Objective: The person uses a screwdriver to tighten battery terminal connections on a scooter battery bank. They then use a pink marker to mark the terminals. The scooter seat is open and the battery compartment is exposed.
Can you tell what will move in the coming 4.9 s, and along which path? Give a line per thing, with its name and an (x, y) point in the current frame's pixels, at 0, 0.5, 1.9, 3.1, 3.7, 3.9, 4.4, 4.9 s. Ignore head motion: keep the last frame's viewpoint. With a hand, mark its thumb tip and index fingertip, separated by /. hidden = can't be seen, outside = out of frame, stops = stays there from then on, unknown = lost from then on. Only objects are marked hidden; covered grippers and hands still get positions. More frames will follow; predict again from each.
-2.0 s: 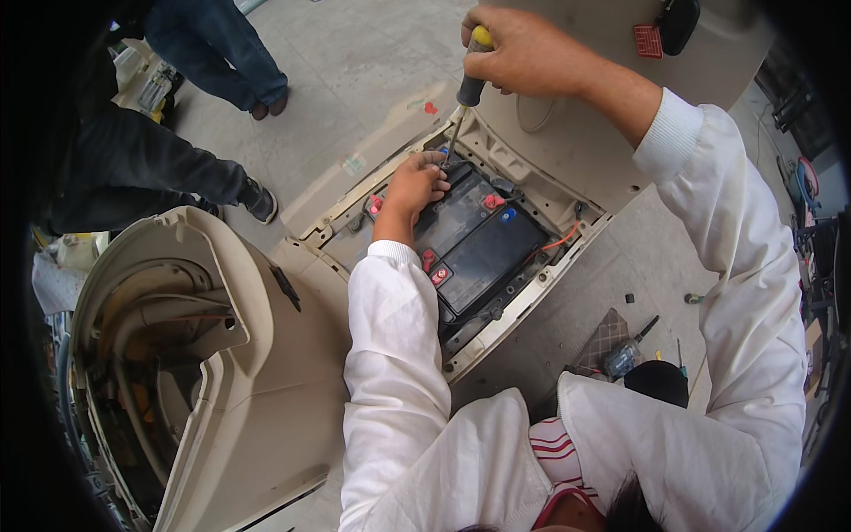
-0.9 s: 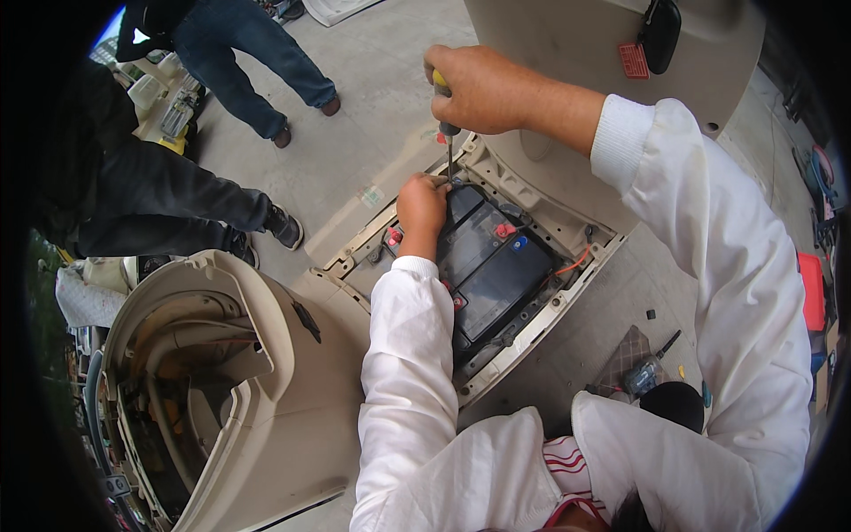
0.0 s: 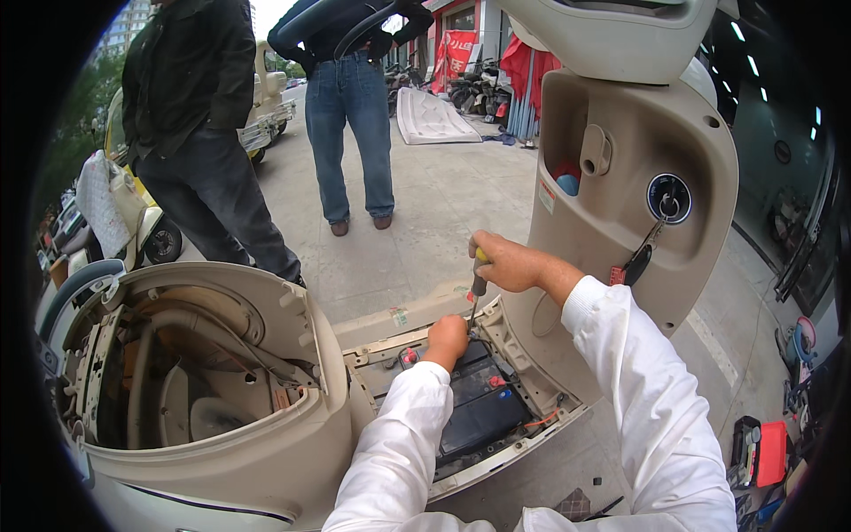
right hand: (481, 273)/(474, 254) (464, 268)/(480, 255) (459, 250)/(475, 247) (452, 258)/(466, 248) (455, 258)/(469, 252) (458, 252)/(481, 250) (475, 257)/(489, 239) (472, 247)/(483, 233)

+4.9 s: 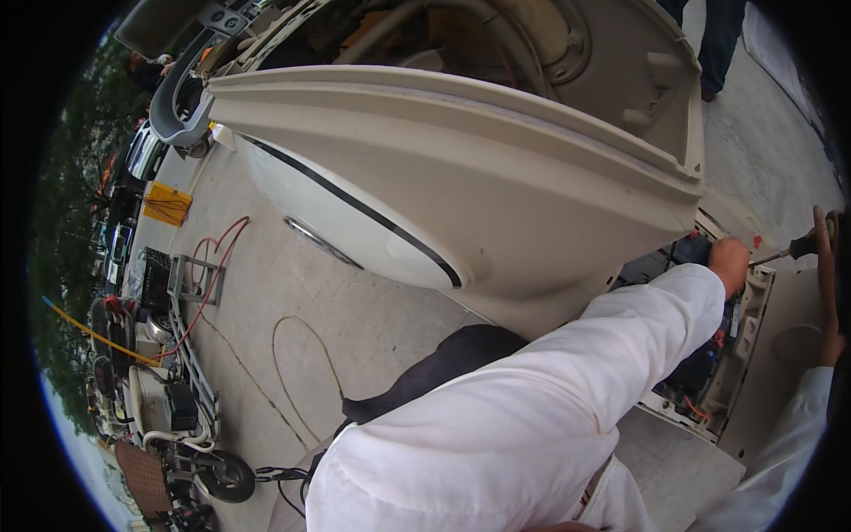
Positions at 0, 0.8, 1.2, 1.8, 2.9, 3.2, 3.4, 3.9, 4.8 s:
yellow and grey screwdriver: (803, 246) (809, 259) (801, 245) (796, 248) (795, 246) (800, 246) (800, 245) (804, 253) (770, 277)
right hand: (817, 222)/(829, 224) (820, 236)/(824, 242) (808, 215)/(822, 232) (811, 220)/(812, 222) (812, 221)/(820, 222) (808, 220)/(815, 221) (814, 212)/(819, 220) (829, 196)/(820, 210) (834, 201)/(822, 219)

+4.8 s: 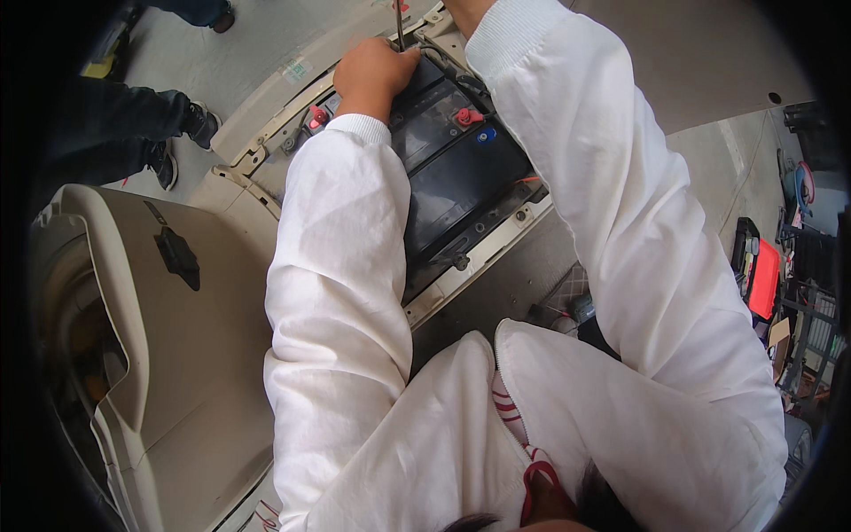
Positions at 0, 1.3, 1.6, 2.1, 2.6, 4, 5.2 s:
yellow and grey screwdriver: (399, 23) outside (714, 196) (685, 252) (634, 243) (659, 264) (682, 272)
short black battery cable with terminal caps: (451, 74) (441, 68) (444, 67) (436, 66) hidden (434, 75) (434, 67)
left hand: (418, 55)/(390, 60) (402, 71)/(385, 52) (387, 59)/(381, 55) (383, 55)/(374, 55) (419, 66)/(417, 65) (377, 77)/(382, 59) unknown

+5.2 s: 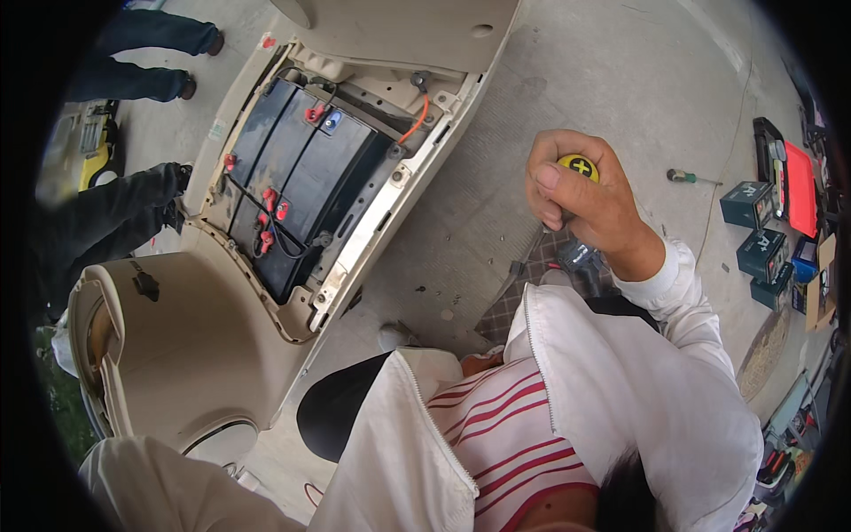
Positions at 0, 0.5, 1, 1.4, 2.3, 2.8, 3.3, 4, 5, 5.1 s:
yellow and grey screwdriver: (574, 176) (584, 168) (559, 165) (552, 167) (271, 136) (152, 222) (156, 232) (154, 197) (174, 203) (163, 215)
long black battery cable with ring terminal: (270, 217) (270, 217) (270, 217) (270, 217) (258, 211) (259, 215) (261, 219) (259, 207) (260, 197) (254, 199)
right hand: (539, 167)/(547, 192) (543, 165)/(551, 184) (523, 162)/(533, 177) (522, 157)/(533, 171) (235, 72)/(299, 69) (106, 172)/(135, 170) (106, 186)/(144, 184) (142, 225)/(150, 175) (152, 204)/(154, 167) (134, 219)/(139, 176)

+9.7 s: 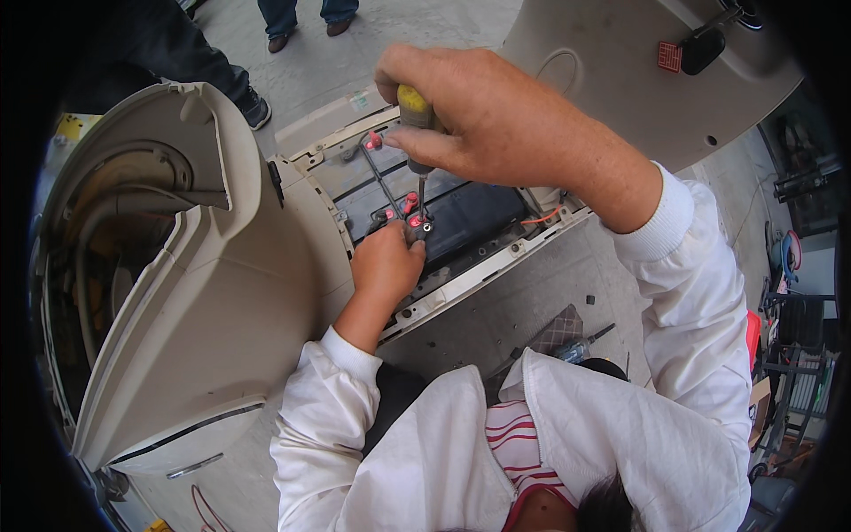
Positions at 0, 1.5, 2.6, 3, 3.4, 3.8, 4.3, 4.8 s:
yellow and grey screwdriver: (419, 144) (445, 135) (430, 153) (424, 153) (415, 145) (428, 142) (450, 131) (459, 134)
right hand: (412, 137)/(399, 95) (451, 126)/(431, 83) (407, 133)/(433, 109) (426, 128)/(424, 99) (408, 132)/(401, 98) (409, 136)/(408, 95) (441, 116)/(445, 79) (452, 114)/(453, 76)

